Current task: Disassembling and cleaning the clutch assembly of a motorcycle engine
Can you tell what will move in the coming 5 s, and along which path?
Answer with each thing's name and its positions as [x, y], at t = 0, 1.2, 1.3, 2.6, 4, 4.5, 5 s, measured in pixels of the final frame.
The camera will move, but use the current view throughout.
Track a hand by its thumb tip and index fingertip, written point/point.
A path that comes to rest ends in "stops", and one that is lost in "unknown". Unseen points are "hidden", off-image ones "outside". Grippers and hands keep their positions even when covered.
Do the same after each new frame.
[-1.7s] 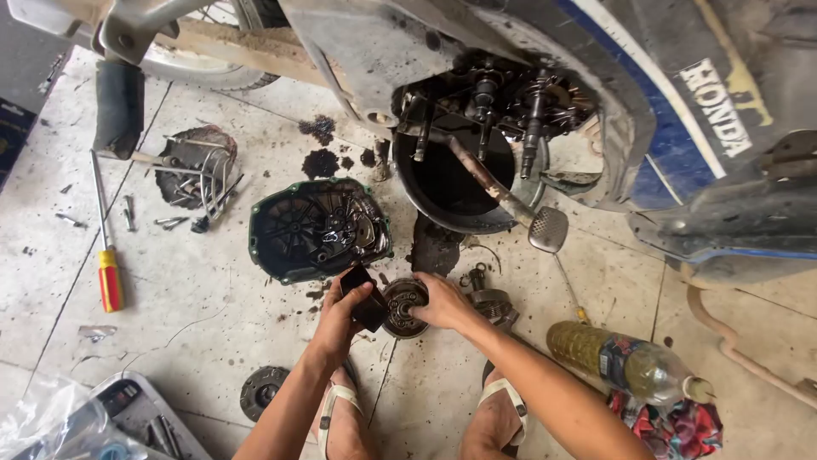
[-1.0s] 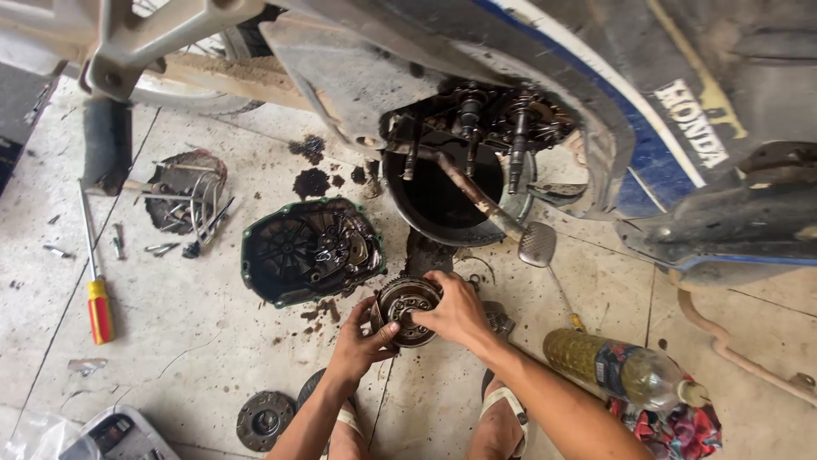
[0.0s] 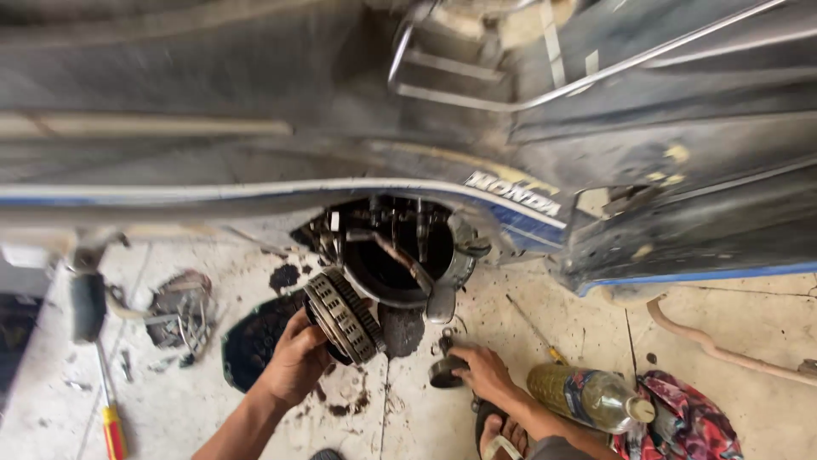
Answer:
round geared clutch assembly: [342, 316] [237, 313] [229, 311] [345, 259] [363, 249] stops
shallow metal clutch drum: [448, 372] [403, 381] [383, 373] [405, 313] [426, 283] [422, 276] [413, 278]
left hand: [326, 337]/[339, 306] [228, 335]/[241, 319] [223, 328]/[237, 313] [341, 265]/[333, 260] [366, 267]/[358, 267] [372, 260]/[360, 260] [373, 258]/[361, 254]
right hand: [458, 375]/[449, 356] [407, 364]/[406, 336] [394, 354]/[391, 329] [414, 313]/[422, 302] [428, 281]/[439, 270] [423, 273]/[442, 260] [413, 281]/[449, 225]

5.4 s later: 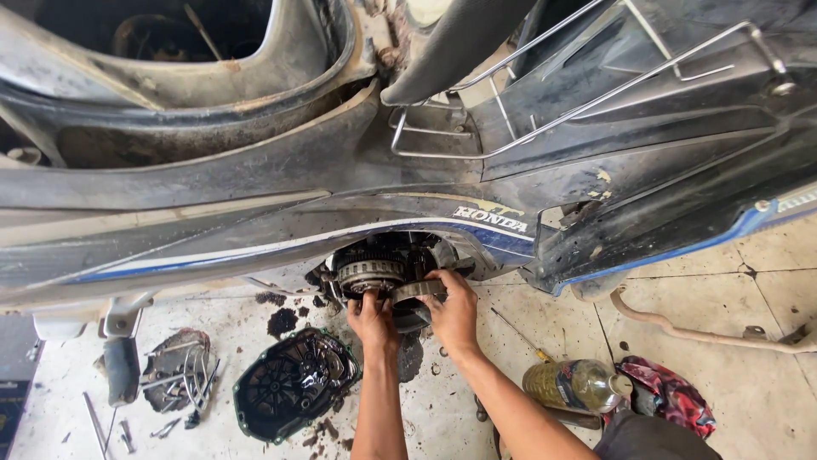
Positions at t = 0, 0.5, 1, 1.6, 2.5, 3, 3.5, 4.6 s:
round geared clutch assembly: [369, 277] [373, 277] [374, 270] [373, 267] [378, 269] [380, 260] [380, 256] [378, 248]
shallow metal clutch drum: [416, 298] [423, 288] [416, 279] [415, 277] [420, 278] [421, 272] [422, 269] [414, 272]
left hand: [375, 283]/[366, 284] [379, 279]/[366, 284] [382, 280]/[375, 281] [380, 274]/[368, 273] [385, 282]/[370, 277] [385, 271]/[370, 264] [379, 268]/[365, 266] [373, 267]/[356, 261]
right hand: [415, 295]/[424, 279] [418, 288]/[437, 260] [387, 286]/[438, 248] [387, 285]/[436, 245] [395, 276]/[437, 252] [393, 277]/[438, 245] [397, 257]/[430, 242] [402, 261]/[449, 242]

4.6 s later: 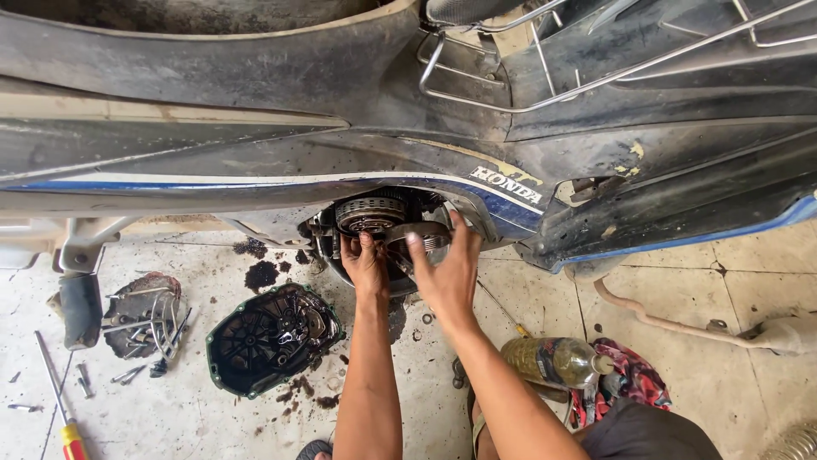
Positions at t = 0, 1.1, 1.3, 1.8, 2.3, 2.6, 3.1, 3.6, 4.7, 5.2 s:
round geared clutch assembly: [371, 215] [360, 210] [362, 207] [351, 225] [348, 224] [351, 217] [362, 211] [361, 212] [370, 230] [371, 226]
shallow metal clutch drum: [417, 238] [399, 239] [403, 240] [390, 235] [380, 235] [381, 239] [403, 237] [401, 232] [411, 236] [413, 240]
left hand: [364, 233]/[346, 225] [353, 233]/[345, 219] [357, 233]/[344, 218] [349, 227]/[351, 218] [361, 229]/[340, 217] [357, 232]/[341, 221] [366, 222]/[345, 216] [381, 221]/[352, 213] [385, 247]/[361, 238] [387, 241]/[363, 229]
right hand: [409, 224]/[456, 212] [388, 221]/[431, 212] [375, 231]/[431, 208] [362, 225]/[411, 202] [364, 228]/[389, 204] [367, 235]/[394, 225] [390, 229]/[423, 217] [415, 206]/[419, 222] [406, 224]/[427, 211] [393, 237]/[425, 217]

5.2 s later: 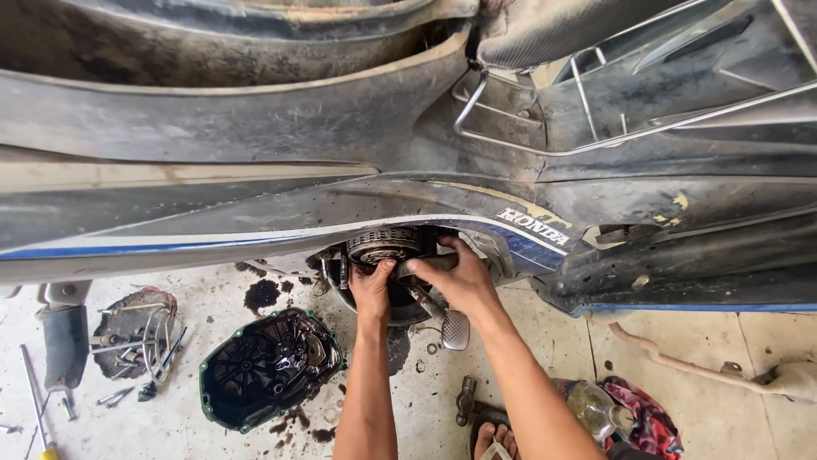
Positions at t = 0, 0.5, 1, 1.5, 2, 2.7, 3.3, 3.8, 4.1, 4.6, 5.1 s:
round geared clutch assembly: [383, 245] [379, 243] [382, 248] [386, 247] [384, 259] [381, 267] [382, 265] [382, 261] [379, 259] [384, 259] [396, 274]
left hand: [399, 262]/[374, 248] [386, 260]/[370, 249] [384, 264]/[377, 258] [389, 262]/[379, 259] [387, 272]/[381, 267] [391, 276]/[382, 268] [380, 268]/[376, 261] [382, 262]/[377, 260] [385, 264]/[375, 257] [385, 263]/[375, 255] [386, 264]/[380, 261]
right hand: [409, 267]/[440, 243] [411, 266]/[441, 257] [378, 267]/[445, 239] [403, 268]/[454, 251] [404, 280]/[453, 262] [406, 278]/[449, 257] [390, 276]/[430, 251] [412, 255]/[441, 243] [395, 265]/[434, 236] [397, 266]/[444, 238] [424, 267]/[447, 248]

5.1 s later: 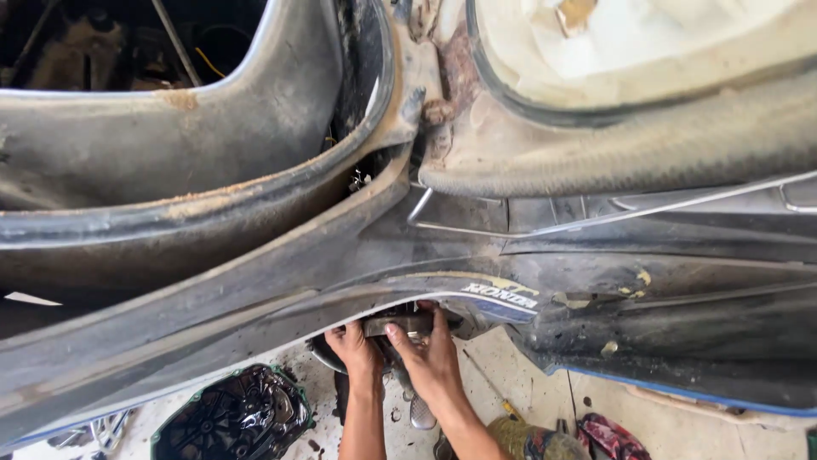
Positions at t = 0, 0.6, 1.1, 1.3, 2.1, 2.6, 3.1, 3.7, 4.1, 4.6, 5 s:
round geared clutch assembly: [364, 322] [361, 324] [349, 334] [347, 339] [333, 325] [329, 325] [321, 327] [323, 323] [338, 326] [343, 328] [337, 325]
shallow metal clutch drum: [398, 327] [394, 330] [394, 337] [392, 337] [389, 324] [387, 328] [382, 329] [382, 323] [390, 331] [394, 330] [387, 327]
left hand: [352, 313]/[347, 308] [355, 321]/[340, 309] [363, 322]/[339, 311] [362, 324]/[336, 310] [356, 315]/[338, 302] [355, 314]/[341, 304] [352, 309]/[336, 300] [352, 306]/[337, 294] [361, 301]/[340, 293] stops
right hand: [387, 330]/[413, 302] [385, 325]/[400, 303] [384, 328]/[402, 307] [389, 324]/[405, 303] [385, 320]/[408, 289] [380, 323]/[408, 289] [375, 325]/[398, 282] [377, 320]/[396, 281] [386, 316]/[406, 281] stops

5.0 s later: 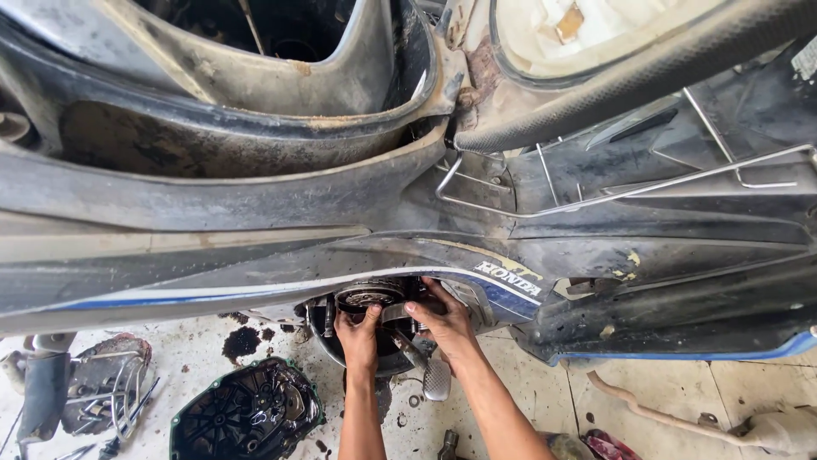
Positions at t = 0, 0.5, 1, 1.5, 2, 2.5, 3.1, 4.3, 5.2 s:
round geared clutch assembly: [370, 295] [380, 303] [404, 316] stops
shallow metal clutch drum: [408, 313] [419, 318] [450, 337] stops
red patterned rag: [609, 447] [609, 447] [609, 447] [609, 447] [609, 447] [578, 428] outside outside outside
left hand: [381, 305]/[363, 295] [382, 302]/[363, 297] [362, 322]/[348, 317] [413, 399]/[390, 380] outside/[377, 418] [413, 421]/[411, 412] outside/[687, 408] outside/[523, 446] outside
right hand: [403, 306]/[423, 278] [411, 310]/[431, 280] [553, 365]/[501, 354] outside/[531, 440] [630, 444]/[627, 412] [577, 443]/[575, 430] outside/[768, 444] outside/[791, 421] outside

